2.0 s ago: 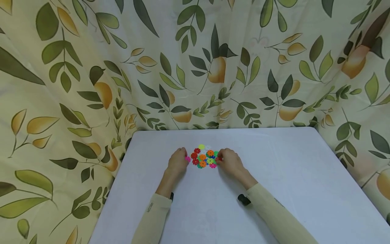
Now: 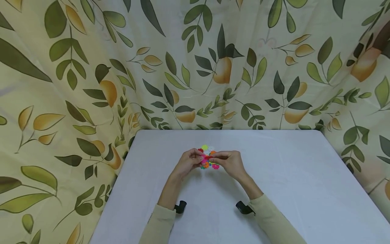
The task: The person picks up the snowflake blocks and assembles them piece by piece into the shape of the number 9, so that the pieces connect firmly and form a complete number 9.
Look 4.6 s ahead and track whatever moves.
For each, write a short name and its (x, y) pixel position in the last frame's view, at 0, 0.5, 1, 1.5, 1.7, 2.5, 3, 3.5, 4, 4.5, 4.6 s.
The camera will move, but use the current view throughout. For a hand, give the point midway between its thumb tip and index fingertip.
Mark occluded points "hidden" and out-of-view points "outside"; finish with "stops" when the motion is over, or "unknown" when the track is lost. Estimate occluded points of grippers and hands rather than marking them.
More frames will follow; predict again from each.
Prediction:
pink snowflake block: (204, 160) (196, 159) (192, 158) (196, 160) (197, 160) (199, 160) (199, 162) (199, 164) (197, 165) (193, 163) (193, 163)
red snowflake block: (208, 157) (198, 156) (195, 155) (198, 157) (199, 158) (204, 155) (203, 157) (202, 160) (200, 160) stops
white snowflake block: hidden hidden (224, 161) (218, 154) (215, 151) (209, 151) (207, 154) (205, 155) stops
left hand: (211, 156) (201, 155) (202, 153) (203, 153) (205, 153) (210, 155) (210, 156) (209, 158) (208, 158) (209, 153) (208, 153)
right hand: (217, 159) (227, 158) (231, 161) (226, 153) (223, 150) (218, 150) (216, 152) (215, 155) (222, 156) (225, 162) (225, 162)

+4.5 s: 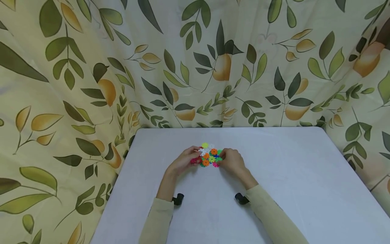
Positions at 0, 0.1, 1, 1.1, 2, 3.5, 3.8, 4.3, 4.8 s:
light green snowflake block: (219, 159) (220, 159) (212, 150) (211, 150) (210, 149) (204, 147) (202, 146) (204, 147) (206, 150)
yellow snowflake block: (211, 159) (211, 159) (211, 159) (211, 159) (211, 159) (211, 159) (212, 160) (211, 155) (213, 149)
right hand: (226, 160) (226, 160) (221, 150) (221, 149) (219, 149) (218, 159) (218, 160) (219, 154) (222, 146)

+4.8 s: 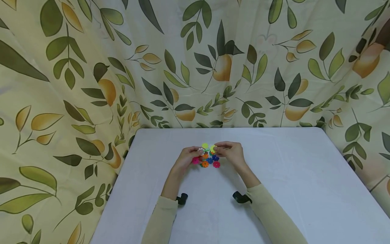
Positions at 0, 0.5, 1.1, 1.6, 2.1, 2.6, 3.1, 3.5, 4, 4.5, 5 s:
pink snowflake block: (195, 161) (196, 161) (196, 161) (196, 162) (195, 163) (195, 164) (195, 165) (197, 167) (203, 170) (203, 171) (199, 172)
white snowflake block: (201, 151) (201, 151) (202, 152) (199, 152) (198, 153) (197, 154) (197, 155) (198, 156) (200, 159) stops
yellow snowflake block: (213, 149) (212, 149) (211, 150) (208, 148) (203, 145) (203, 146) (203, 146) (204, 147) (205, 149) stops
pink snowflake block: (216, 164) (216, 164) (216, 164) (216, 164) (216, 164) (216, 163) (216, 163) (213, 152) stops
right hand: (222, 146) (222, 147) (221, 148) (220, 146) (222, 158) (223, 164) (224, 163) (221, 153) (221, 149) stops

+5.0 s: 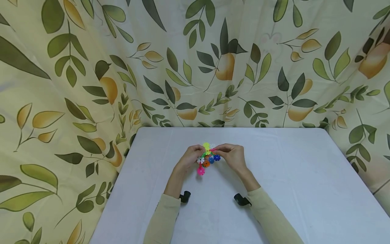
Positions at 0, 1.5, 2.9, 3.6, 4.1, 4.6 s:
light green snowflake block: (204, 156) (197, 157) (199, 159) (197, 159) stops
yellow snowflake block: (207, 151) (199, 150) (200, 150) (198, 150) (198, 153) (197, 155)
pink snowflake block: (213, 150) (205, 148) (205, 149) (203, 149) hidden hidden
orange snowflake block: hidden (215, 152) (211, 148) (208, 147) stops

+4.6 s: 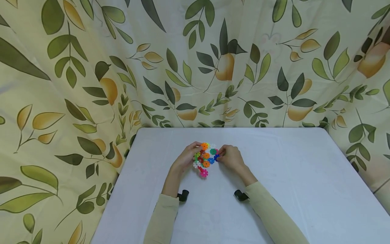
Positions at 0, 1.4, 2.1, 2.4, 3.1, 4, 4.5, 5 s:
pink snowflake block: (204, 174) (205, 174) (206, 175) (205, 175) (210, 173) (210, 173) (212, 174) (213, 177)
red snowflake block: (200, 169) (201, 170) (202, 171) (202, 171) (205, 170) (205, 170) (207, 172) (207, 174)
white snowflake block: (197, 165) (197, 165) (198, 167) (198, 166) (200, 167) (201, 168) (202, 169) (202, 172)
light green snowflake block: (196, 160) (197, 160) (198, 162) (198, 161) (198, 163) (198, 164) (200, 165) (201, 167)
dark blue snowflake block: (217, 157) (211, 146) (212, 147) (211, 147) (206, 146) (205, 145) (207, 146) (207, 148)
light green snowflake block: hidden hidden hidden hidden (223, 153) (218, 147) (213, 145) (211, 146)
right hand: (224, 156) (220, 147) (220, 147) (219, 147) (229, 152) (225, 146) (222, 144) (221, 145)

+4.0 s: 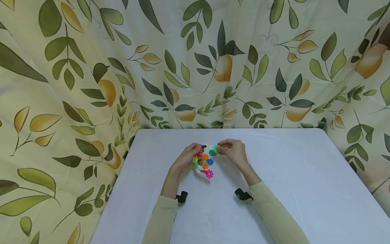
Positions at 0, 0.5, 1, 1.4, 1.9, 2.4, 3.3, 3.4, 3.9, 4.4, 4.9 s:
red snowflake block: (204, 171) (206, 173) (206, 175) (206, 175) (206, 173) (208, 174) (208, 174) (208, 174) (209, 174) stops
white snowflake block: (199, 169) (201, 170) (201, 173) (201, 172) (201, 172) (201, 173) (202, 174) (202, 174) (203, 174) stops
light green snowflake block: (197, 165) (198, 166) (199, 168) (199, 168) (198, 168) (198, 169) (199, 170) stops
light green snowflake block: (216, 148) (211, 146) (210, 147) (209, 147) (206, 147) stops

